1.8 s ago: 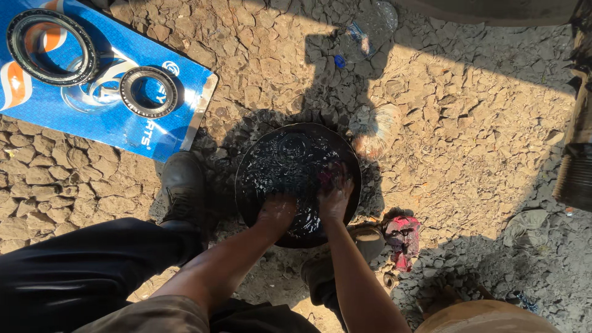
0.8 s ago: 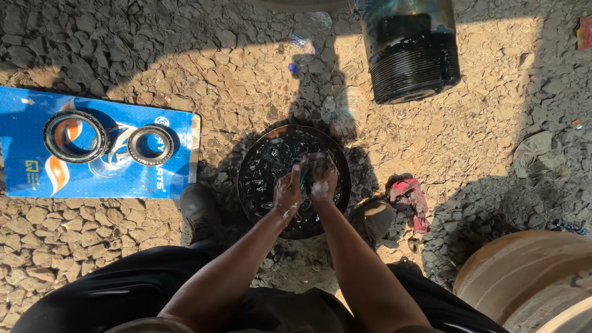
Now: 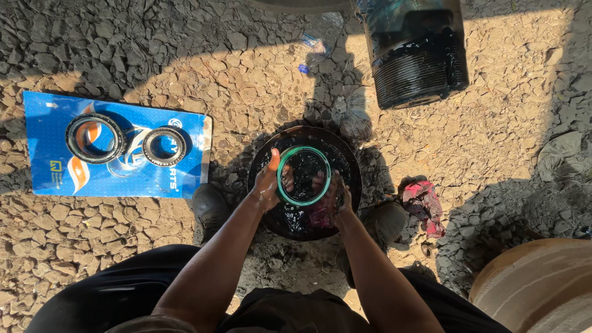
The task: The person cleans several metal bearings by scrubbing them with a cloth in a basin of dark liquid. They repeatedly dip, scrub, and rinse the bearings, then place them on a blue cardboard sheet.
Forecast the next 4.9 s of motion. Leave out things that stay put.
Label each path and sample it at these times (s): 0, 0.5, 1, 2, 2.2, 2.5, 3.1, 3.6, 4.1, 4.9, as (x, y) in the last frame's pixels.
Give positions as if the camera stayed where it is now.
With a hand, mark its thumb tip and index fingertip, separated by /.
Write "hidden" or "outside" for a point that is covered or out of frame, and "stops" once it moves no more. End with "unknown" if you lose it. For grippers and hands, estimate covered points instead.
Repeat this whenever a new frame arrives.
dark red cleaning cloth: (326, 208) (326, 202) (312, 207) (324, 195) (325, 190) (312, 193) (326, 182) (337, 190) (323, 188) (307, 196)
large metal ring with green rim: (303, 176) (303, 198) (129, 126) (155, 142) stops
small dark metal ring nut: (277, 155) (277, 155) (277, 155) (282, 171) (283, 174) (287, 181) (306, 185) (291, 186) (291, 187) (295, 183)
left hand: (273, 153)/(285, 166) (300, 177)/(301, 181) (181, 127)/(170, 123) (291, 187)/(295, 160) (296, 179)/(286, 169) (283, 167)/(292, 178) (301, 180)/(305, 180) (290, 174)/(293, 180) (300, 178)/(296, 187) (297, 168)/(300, 175)
right hand: (342, 179)/(324, 179) (337, 191)/(325, 192) (320, 181)/(313, 177) (319, 201)/(330, 184) (321, 203)/(324, 188) (326, 187)/(323, 183) (333, 163)/(329, 164) (358, 179)/(351, 175) (317, 194)/(326, 176) (309, 195)/(306, 191)

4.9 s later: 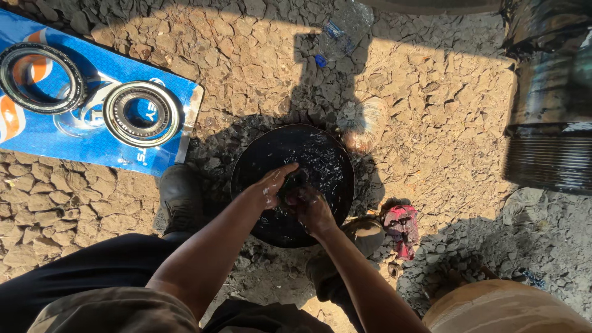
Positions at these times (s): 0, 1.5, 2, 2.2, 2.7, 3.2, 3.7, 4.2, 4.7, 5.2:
dark red cleaning cloth: (298, 195) (311, 185) (295, 194) (288, 177) (287, 193) (320, 186) (300, 183) (321, 185) (305, 173) (325, 188)
small dark metal ring nut: (293, 184) (286, 174) (282, 201) (282, 197) (268, 192) (285, 185) (288, 189) (293, 185) (293, 190) (285, 176)
left hand: (294, 163)/(293, 169) (278, 154)/(278, 158) (290, 175)/(300, 189) (281, 175)/(298, 189) (274, 162)/(292, 178) (290, 163)/(293, 170) (293, 172)/(303, 179) (292, 159)/(286, 167) (301, 165)/(310, 174) (288, 156)/(290, 168)
right hand: (301, 195)/(298, 189) (316, 185)/(318, 177) (284, 206)/(287, 189) (288, 189)/(290, 185) (290, 199)/(286, 184) (323, 192)/(321, 187) (298, 182)/(299, 179) (313, 205)/(326, 190) (314, 188)/(319, 180) (315, 201)/(330, 189)

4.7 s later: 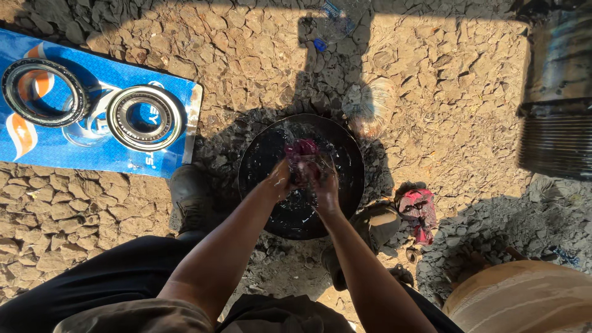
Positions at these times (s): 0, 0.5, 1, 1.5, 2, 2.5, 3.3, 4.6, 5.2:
dark red cleaning cloth: (302, 155) (327, 168) (292, 172) (312, 186) (326, 169) (312, 173) (322, 180) (320, 151) (316, 171)
small dark metal ring nut: (295, 174) (283, 162) (284, 179) (305, 168) (292, 162) (294, 176) (290, 169) (304, 160) (304, 167)
left hand: (297, 148)/(310, 156) (280, 141)/(287, 153) (287, 153)/(301, 162) (314, 160)/(313, 157) (275, 143)/(300, 152) (288, 157)/(305, 159) (286, 146)/(291, 151) (294, 140)/(293, 147) (300, 148)/(293, 164)
right hand: (313, 169)/(318, 160) (319, 183)/(332, 168) (294, 193)/(297, 177) (309, 170)/(307, 168) (314, 183)/(320, 169) (344, 181)/(328, 163) (316, 182)/(325, 164) (322, 153)/(321, 146) (315, 161)/(311, 155)

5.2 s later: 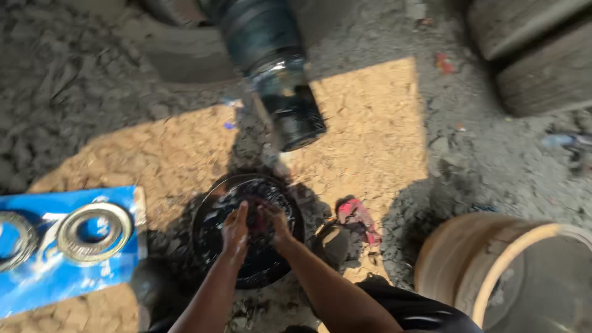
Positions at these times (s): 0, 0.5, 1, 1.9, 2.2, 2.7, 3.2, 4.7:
dark red cleaning cloth: (262, 218) (244, 219) (252, 216) (258, 236) (271, 230) (275, 229) (250, 225) (291, 222)
small dark metal ring nut: (250, 218) (233, 232) (226, 231) (227, 248) (233, 228) (254, 221) (256, 230) (243, 230)
left hand: (241, 202)/(239, 219) (227, 212)/(236, 214) (214, 210)/(212, 212) (215, 228)/(210, 236) (213, 212)/(221, 217) (247, 206)/(257, 202) (251, 208)/(267, 214) (225, 217)/(236, 214)
right hand: (258, 209)/(254, 205) (245, 208)/(244, 209) (251, 228)/(250, 213) (248, 245)/(252, 222) (276, 216)/(262, 212) (269, 215)/(258, 211) (252, 235)/(252, 224) (288, 226)/(291, 221)

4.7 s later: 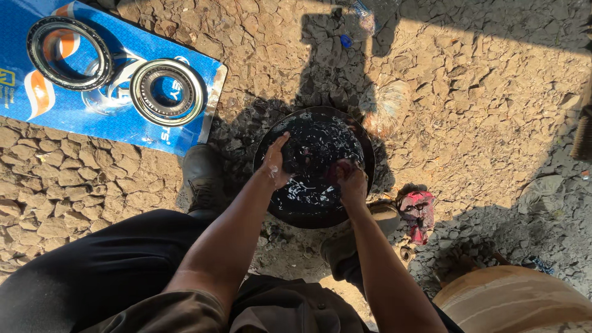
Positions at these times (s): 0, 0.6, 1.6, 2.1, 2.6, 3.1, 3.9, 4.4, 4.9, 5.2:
dark red cleaning cloth: (341, 172) (316, 177) (322, 166) (315, 162) (335, 153) (331, 165) (304, 148) (334, 172) (333, 180) (321, 190)
small dark metal ring nut: (294, 156) (288, 149) (290, 149) (289, 158) (305, 162) (298, 159) (297, 159) (319, 142) (301, 127) (256, 137)
left hand: (283, 136)/(294, 138) (278, 132)/(295, 138) (279, 130)/(297, 134) (287, 134)/(302, 141) (301, 140)/(310, 150) (294, 136)/(299, 142) (300, 137)/(310, 147) (330, 139)/(332, 132) (332, 138)/(317, 106) (276, 153)/(283, 113)
right hand: (336, 174)/(341, 171) (342, 151)/(324, 146) (330, 165)/(328, 160) (336, 158)/(332, 152) (335, 154)/(338, 148) (333, 165)/(338, 155) (311, 164)/(316, 155) (338, 171)/(334, 159) (356, 166)/(349, 159) (345, 164)/(334, 158)

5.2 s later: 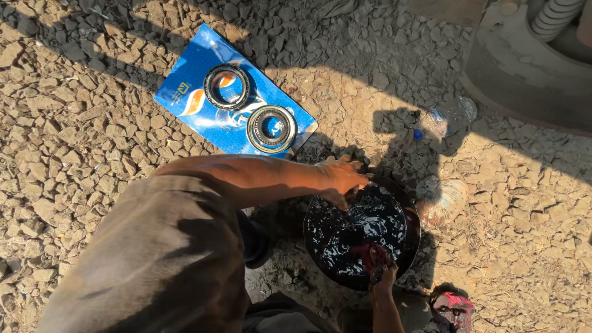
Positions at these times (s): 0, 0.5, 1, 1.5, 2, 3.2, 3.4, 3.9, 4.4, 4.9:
dark red cleaning cloth: (373, 256) (378, 257) (379, 245) (412, 241) (412, 241) (412, 241) (394, 235) (393, 235) (375, 225) (373, 228)
small dark metal ring nut: (352, 188) (219, 120) (279, 119) stops
left hand: (343, 211)/(359, 183) (228, 119)/(219, 121) (221, 129)/(210, 125) (347, 222)/(356, 212) (333, 233)/(343, 226) (346, 231)/(344, 234) (350, 216)/(349, 220) (358, 225)/(360, 228) (356, 224)/(365, 231) (369, 243)/(370, 240)
right hand: (387, 250)/(378, 241) (381, 255)/(383, 250) (369, 251)/(377, 252) (334, 245)/(348, 226) (355, 248)/(361, 241) (358, 246)/(366, 240) (363, 255)/(375, 243) (368, 252)/(380, 241) (377, 243)/(369, 234) (393, 243)/(379, 237)

